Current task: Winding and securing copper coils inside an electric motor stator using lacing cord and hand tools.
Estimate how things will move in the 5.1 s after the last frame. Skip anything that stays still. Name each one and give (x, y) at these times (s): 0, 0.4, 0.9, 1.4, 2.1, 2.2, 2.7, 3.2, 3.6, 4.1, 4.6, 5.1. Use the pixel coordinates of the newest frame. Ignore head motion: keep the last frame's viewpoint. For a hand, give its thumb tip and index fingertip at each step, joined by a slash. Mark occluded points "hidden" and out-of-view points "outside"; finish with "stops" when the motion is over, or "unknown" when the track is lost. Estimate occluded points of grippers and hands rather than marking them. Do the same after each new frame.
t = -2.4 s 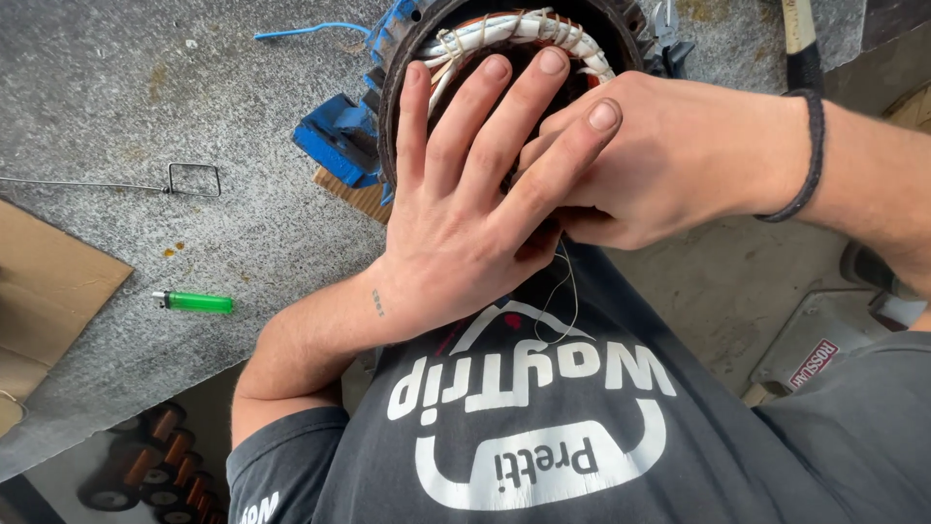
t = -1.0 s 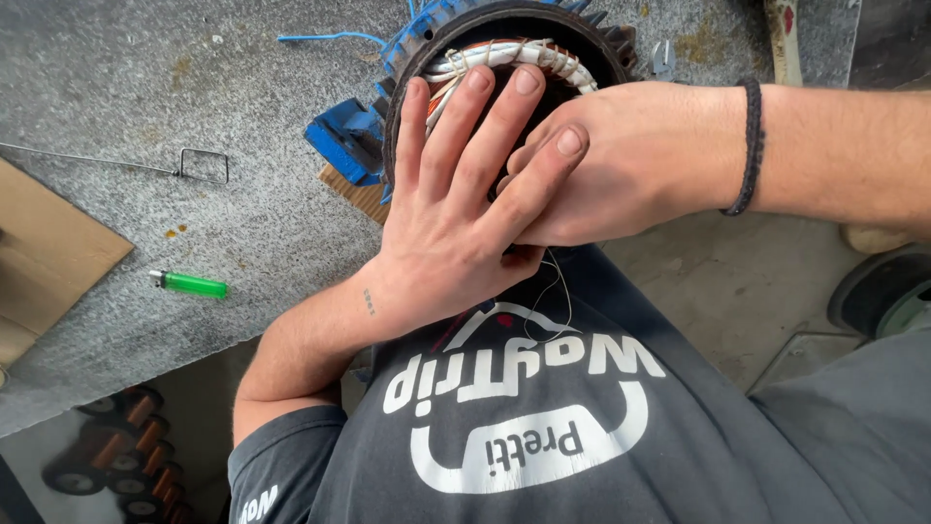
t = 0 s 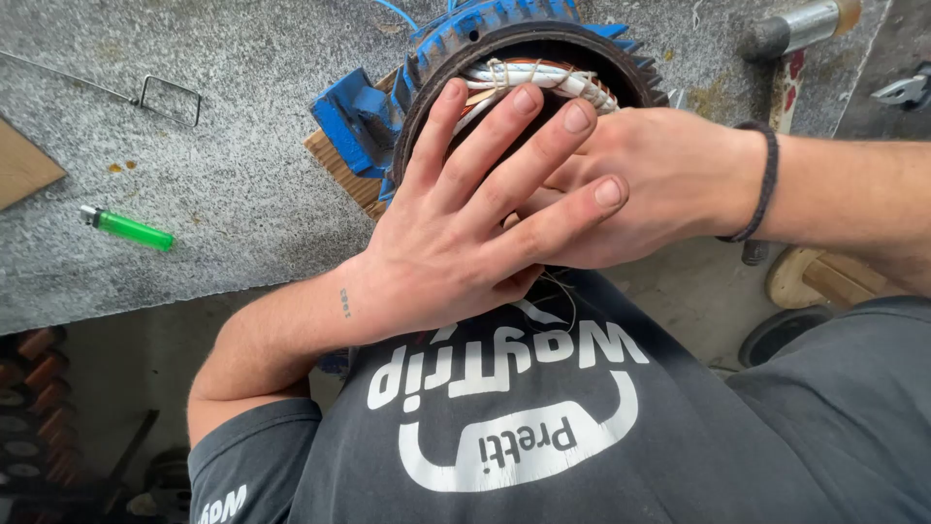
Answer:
white lacing cord: (567, 303) (584, 312) (599, 331) (599, 302) (626, 336) (629, 330) (572, 304) (524, 323) (548, 331) (537, 340) (558, 337) (531, 309)
left hand: (523, 257)/(613, 191) (524, 258)/(614, 181) (535, 255)/(599, 175) (525, 239)/(593, 190) (540, 237)/(611, 181) (546, 228)/(585, 211) (549, 222)/(553, 220) (537, 266)/(568, 237) (564, 282)/(550, 260) (555, 295)/(522, 288) (556, 326)/(530, 311) (570, 376)/(533, 353)
right hand: (544, 230)/(536, 212) (554, 237)/(558, 230) (577, 255)/(585, 235) (578, 196)/(589, 191) (698, 356)/(714, 310) (692, 358)/(680, 275) (591, 259)/(598, 282) (607, 278)/(575, 305) (622, 304)/(586, 312) (588, 324)/(564, 339) (542, 251)/(549, 218) (498, 285)/(518, 246)

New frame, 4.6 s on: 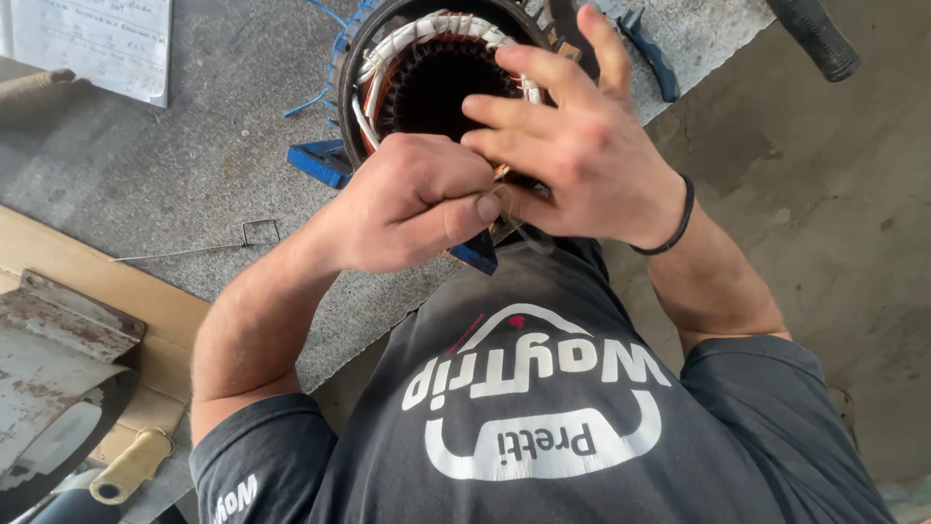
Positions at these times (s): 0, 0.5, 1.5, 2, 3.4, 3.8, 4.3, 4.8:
white lacing cord: (512, 226) (473, 208) (396, 172) (381, 159) (374, 136) stops
flat dark metal scraper: (567, 23) (567, 23) hidden hidden (440, 241) (426, 237) (430, 240) (397, 241)
left hand: (495, 212)/(483, 215) (537, 256)/(497, 247) (314, 175)/(331, 219) (309, 182)/(332, 224) (346, 172)/(352, 198) (337, 178)/(348, 201) (344, 185)/(345, 205) (354, 182)/(347, 202)
right hand: (495, 175)/(481, 144) (478, 220)/(481, 182) (577, 115)/(554, 74) (554, 171)/(535, 135) (447, 259)/(471, 233) (436, 245)/(469, 221) (445, 250)/(479, 225) (416, 262)/(453, 239)

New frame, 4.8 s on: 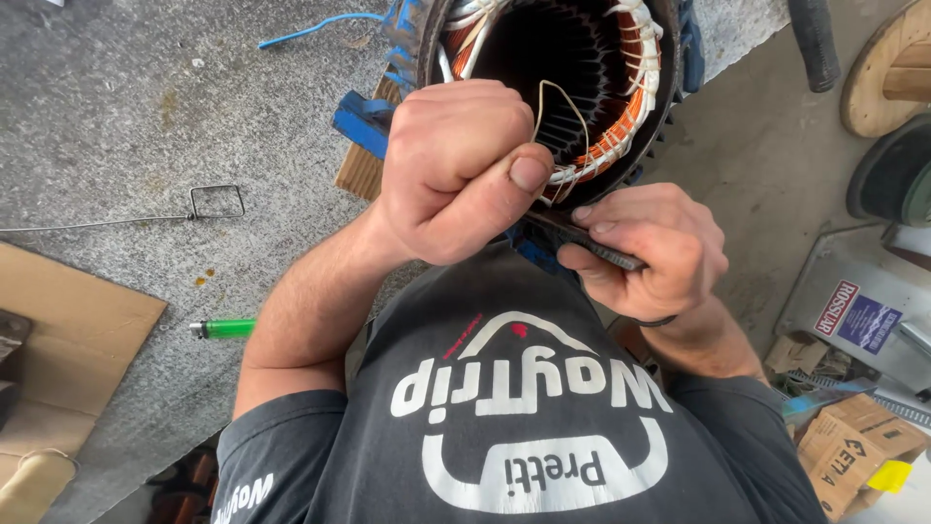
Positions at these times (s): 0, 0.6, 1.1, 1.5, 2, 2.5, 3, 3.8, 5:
white lacing cord: (564, 99) (580, 96) (607, 91) (616, 63) (620, 78) (705, 72) (701, 98) (705, 84) (613, 91)
flat dark metal scraper: (589, 242) (562, 244) (579, 194) (602, 165) (582, 204) (639, 215) hidden hidden hidden
left hand: (543, 159)/(497, 178) (548, 155)/(507, 175) (557, 176)/(514, 190) (556, 143)/(502, 164) (551, 147)/(506, 166) (641, 96)/(585, 100) (642, 100)/(591, 123) (655, 82)/(616, 100) (564, 29)/(505, 70)
right hand: (558, 251)/(621, 228) (526, 236)/(569, 231) (526, 201)/(579, 191) (541, 167)/(582, 161) (530, 215)/(548, 207) (582, 198)/(607, 178) (583, 214)/(595, 196) (585, 174)/(622, 191) (508, 154)/(538, 160)

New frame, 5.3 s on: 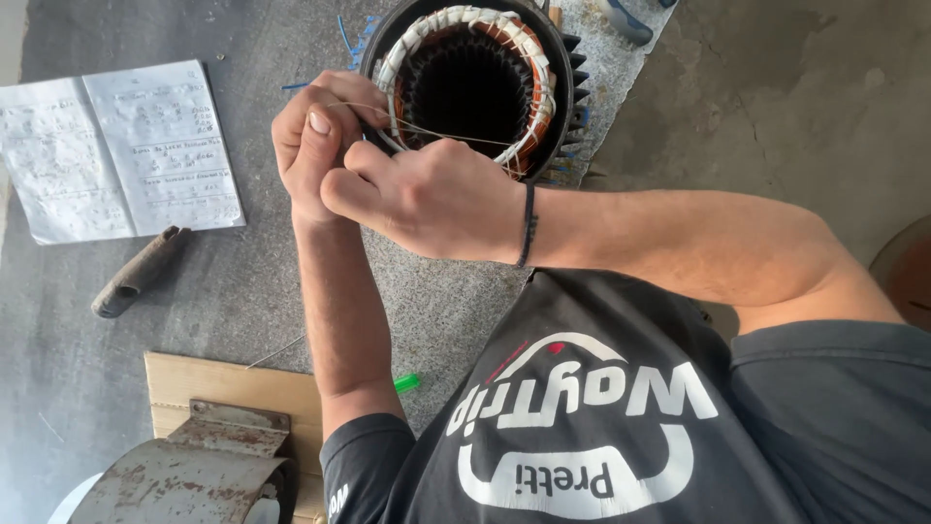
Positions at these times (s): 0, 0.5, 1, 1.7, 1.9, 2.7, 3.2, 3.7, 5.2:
white lacing cord: (429, 132) (416, 124) (492, 205) hidden hidden (513, 273) (509, 313) (512, 284) (509, 276)
flat dark metal scraper: hidden hidden (577, 8) (537, 39) (515, 56) stops
left hand: (324, 113)/(352, 144) (300, 93)/(330, 123) (447, 239)/(432, 254) (512, 212)/(455, 220) (484, 223)/(447, 230) (491, 370)/(495, 325) (506, 247)/(507, 209) (506, 243)/(498, 226) (505, 237)/(495, 248)
right hand: (359, 194)/(367, 190) (338, 175)/(311, 151) outside (504, 108)/(484, 79) (464, 206)/(443, 181) (517, 263)/(524, 246) (524, 284)/(519, 271) (500, 188)/(477, 185) (501, 200)/(486, 188)

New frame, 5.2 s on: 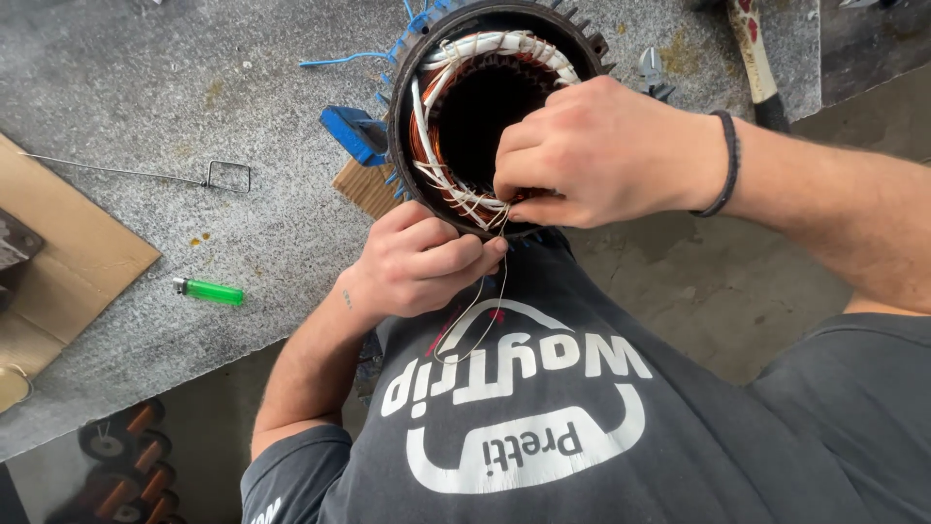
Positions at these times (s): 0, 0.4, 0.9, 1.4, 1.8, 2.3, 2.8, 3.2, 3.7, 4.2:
white lacing cord: (487, 288) (489, 293) (487, 296) (540, 297) (542, 293) (508, 229) (515, 233) (496, 256) (502, 240) (538, 182)
left hand: (502, 248)/(491, 254) (503, 255)/(497, 257) (494, 266)/(505, 259) (491, 269)/(503, 260) (495, 263)/(495, 266) (496, 260)/(497, 263) (472, 262)/(489, 246) (457, 310)/(480, 283) (487, 205)/(493, 194) (477, 210)/(488, 208)
right hand: (525, 214)/(519, 193) (523, 214)/(511, 196) (522, 206)/(518, 190) (520, 207)/(536, 193) (527, 211)/(531, 193) (556, 191)/(571, 184) (556, 220)/(522, 212) (553, 222)/(513, 216) (543, 203)/(519, 202) (625, 127)/(662, 151)

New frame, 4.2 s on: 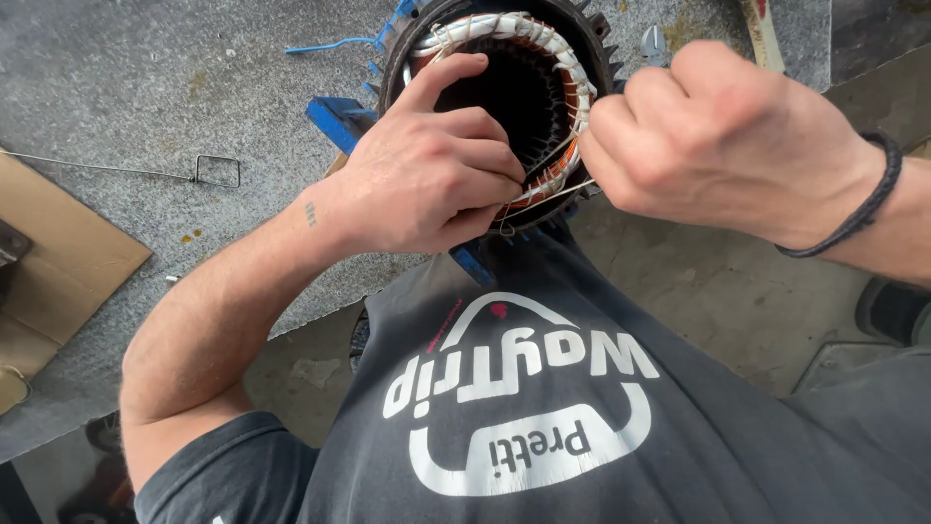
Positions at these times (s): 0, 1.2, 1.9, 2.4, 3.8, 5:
electric motor stator with copper coils: (498, 108) (498, 108) (498, 108) (498, 108) (542, 64) (514, 53)
white lacing cord: (553, 178) (616, 197) hidden hidden (510, 108) (606, 220)
left hand: (491, 207)/(502, 204) (536, 227)/(514, 217) (629, 341)/(544, 305) (589, 370)/(516, 337) (470, 135)/(457, 4) (522, 201)/(556, 115)
right hand: (642, 121)/(679, 144) (510, 188)/(527, 138) (517, 212)/(522, 174) (520, 219)/(528, 222) (547, 120)/(567, 149) (635, 204)/(630, 220)

